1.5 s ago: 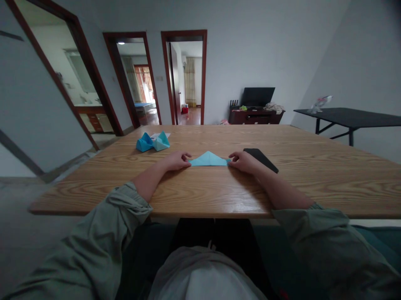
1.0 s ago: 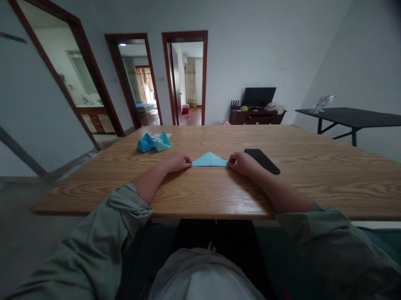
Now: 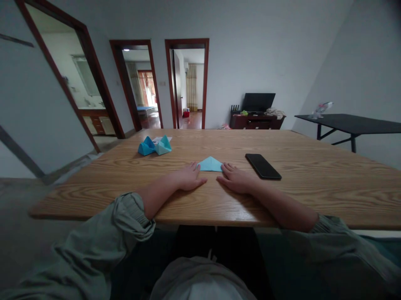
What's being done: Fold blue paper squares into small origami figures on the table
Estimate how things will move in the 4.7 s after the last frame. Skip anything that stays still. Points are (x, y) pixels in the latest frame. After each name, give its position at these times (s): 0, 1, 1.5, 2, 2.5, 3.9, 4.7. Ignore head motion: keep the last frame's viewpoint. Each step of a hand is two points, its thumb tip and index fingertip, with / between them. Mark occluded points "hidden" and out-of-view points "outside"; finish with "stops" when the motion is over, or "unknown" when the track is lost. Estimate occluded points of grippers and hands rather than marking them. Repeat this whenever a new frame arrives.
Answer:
light blue origami paper: (211, 165) (210, 164) (211, 166) (211, 165) (212, 166) (219, 165) (218, 170)
left hand: (207, 179)/(200, 167) (196, 170)/(198, 159) (196, 171)/(199, 159) (195, 170)/(194, 168) (193, 170)/(194, 168) (199, 169)/(200, 163) (199, 177)/(197, 167)
right hand: (218, 178)/(221, 167) (222, 172)/(221, 166) (225, 172)/(224, 161) (227, 171)/(227, 166) (228, 172)/(227, 166) (227, 165)/(226, 161) (226, 167)/(227, 166)

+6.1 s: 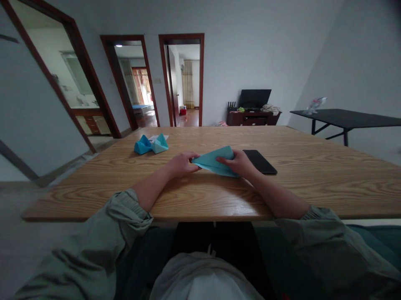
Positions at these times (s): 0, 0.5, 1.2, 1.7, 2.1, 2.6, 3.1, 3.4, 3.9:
left hand: (200, 168)/(202, 160) (200, 164)/(200, 158) (193, 166)/(197, 162) (189, 166)/(194, 163) stops
right hand: (218, 160)/(220, 159) (219, 161)/(221, 162) (224, 171)/(222, 167) (229, 172)/(225, 166) (233, 168)/(228, 163) (232, 167)/(229, 165) (231, 168)/(233, 164) (231, 169)/(232, 166) (231, 169)/(230, 167)

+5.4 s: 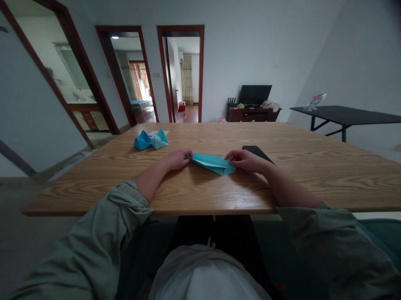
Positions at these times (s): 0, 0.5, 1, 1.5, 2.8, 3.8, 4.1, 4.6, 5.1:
light blue origami paper: (213, 163) (208, 149) (209, 152) (208, 153) (209, 137) (208, 143) (209, 147) (207, 160) (206, 162)
left hand: (190, 160)/(192, 160) (190, 156)/(189, 156) (192, 159)/(192, 154) (196, 156)/(198, 147) (217, 148)/(217, 142) (199, 145)/(199, 137) (196, 144)/(200, 140) (201, 169)/(207, 156) (204, 178)/(209, 168)
right hand: (230, 164)/(226, 161) (231, 158)/(229, 157) (226, 161)/(227, 162) (223, 158)/(223, 159) (212, 152)/(209, 139) (216, 146)/(216, 144) (221, 146)/(215, 143) (215, 167)/(210, 156) (214, 171)/(209, 158)

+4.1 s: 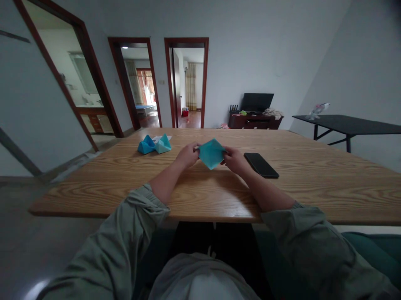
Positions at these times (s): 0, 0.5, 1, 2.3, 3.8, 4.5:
light blue origami paper: (211, 154) (209, 167) (208, 168) (209, 169) (214, 168) (207, 164)
left hand: (199, 151)/(203, 147) (203, 175)/(210, 163) (206, 184)/(211, 175) (198, 166)/(204, 159) (219, 178)/(212, 171) (214, 175)/(218, 162)
right hand: (223, 153)/(217, 150) (217, 173)/(212, 163) (216, 178)/(211, 165) (218, 165)/(219, 169) (223, 156)/(223, 154) (223, 155)/(222, 155)

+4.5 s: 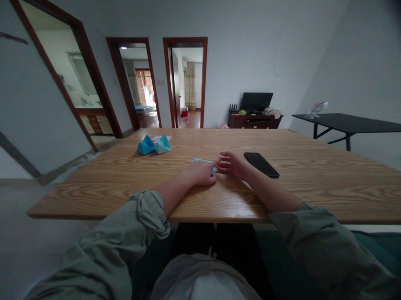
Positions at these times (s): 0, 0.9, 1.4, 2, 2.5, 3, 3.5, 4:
left hand: (215, 175)/(218, 162) (203, 160)/(202, 160) (205, 173)/(204, 171) (202, 166)/(207, 156) (207, 169)/(207, 168) (213, 175)/(210, 163) (207, 169)/(208, 167) (213, 161)/(215, 154)
right hand: (223, 155)/(222, 155) (219, 173)/(211, 163) (219, 178)/(212, 168) (220, 165)/(216, 159) (216, 169)/(212, 168) (212, 174)/(209, 163) (211, 174)/(208, 164) (213, 163)/(210, 158)

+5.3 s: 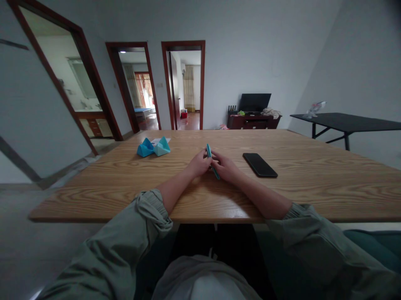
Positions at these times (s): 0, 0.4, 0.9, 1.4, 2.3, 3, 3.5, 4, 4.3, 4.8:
light blue origami paper: (211, 160) (212, 159) (211, 159) (212, 162) (210, 159) (210, 162) (213, 162) (212, 164) (212, 164) (211, 169)
left hand: (213, 159)/(214, 151) (212, 160)/(212, 149) (210, 160)/(210, 150) (207, 159)/(213, 153) (211, 162)/(206, 148) (210, 168)/(210, 164) (214, 165)/(210, 160) (210, 164)/(213, 158) (211, 163)/(210, 159) (201, 165)/(203, 165)
right hand: (211, 161)/(207, 150) (211, 162)/(207, 150) (211, 164)/(209, 147) (217, 161)/(211, 152) (217, 163)/(213, 151) (215, 167)/(215, 166) (214, 163)/(213, 163) (214, 164)/(214, 164) stops

